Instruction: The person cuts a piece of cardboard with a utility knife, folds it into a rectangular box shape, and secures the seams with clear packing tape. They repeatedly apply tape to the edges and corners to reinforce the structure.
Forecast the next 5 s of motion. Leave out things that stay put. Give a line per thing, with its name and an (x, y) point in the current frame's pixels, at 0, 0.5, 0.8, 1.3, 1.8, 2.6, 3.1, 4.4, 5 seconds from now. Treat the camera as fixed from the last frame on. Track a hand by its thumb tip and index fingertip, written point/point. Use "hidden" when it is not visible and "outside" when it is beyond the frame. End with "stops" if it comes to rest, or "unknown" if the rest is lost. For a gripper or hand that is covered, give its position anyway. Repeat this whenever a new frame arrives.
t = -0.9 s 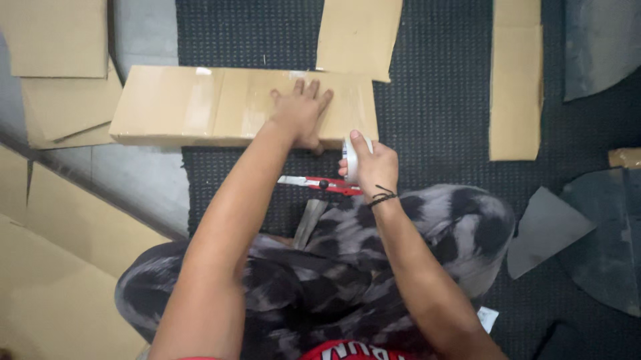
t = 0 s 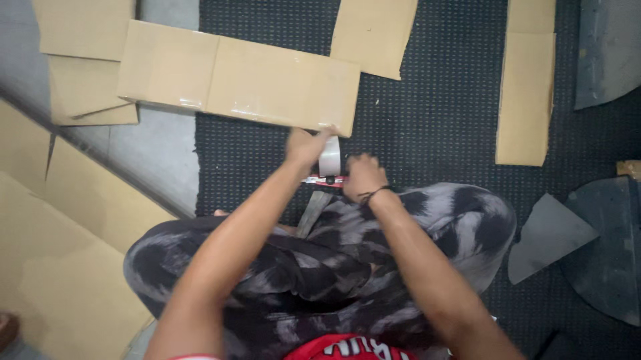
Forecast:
long taped cardboard box: (238, 78) (238, 78) (238, 78) (238, 78) (238, 78) (238, 78) (238, 78) (277, 142) (293, 68)
roll of clear packing tape: (330, 157) (324, 171) (321, 179) (319, 177) (350, 189) (382, 161) (415, 143) (421, 144) (421, 144)
red utility knife: (333, 181) (393, 175) (363, 153) (357, 156) (370, 187) stops
left hand: (327, 130)/(314, 136) (332, 143)/(335, 145) (331, 143)/(332, 153) (327, 150)/(331, 155) (352, 166)/(355, 149) (355, 175)/(358, 158) (314, 141)/(314, 143) (255, 198)/(114, 79) (198, 62)/outside
right hand: (349, 174)/(352, 168) (396, 185)/(393, 177) (365, 163)/(370, 157) (361, 167)/(366, 161) (356, 168)/(358, 161) (389, 168)/(403, 157) (409, 106)/(426, 94) (343, 191)/(402, 86) (337, 62)/outside

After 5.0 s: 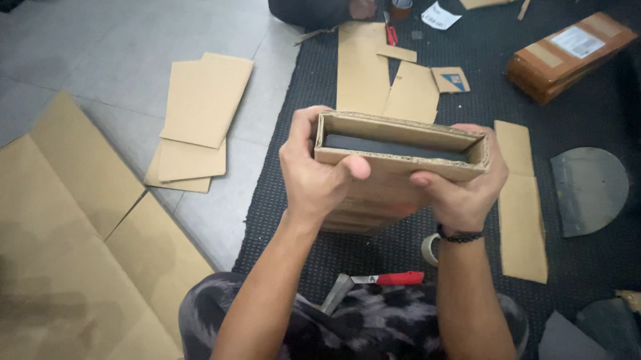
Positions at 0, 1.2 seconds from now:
long taped cardboard box: (389, 175) (367, 181)
left hand: (372, 166)/(334, 113) (368, 190)/(326, 149)
right hand: (411, 176)/(449, 137) (383, 279)/(380, 270)

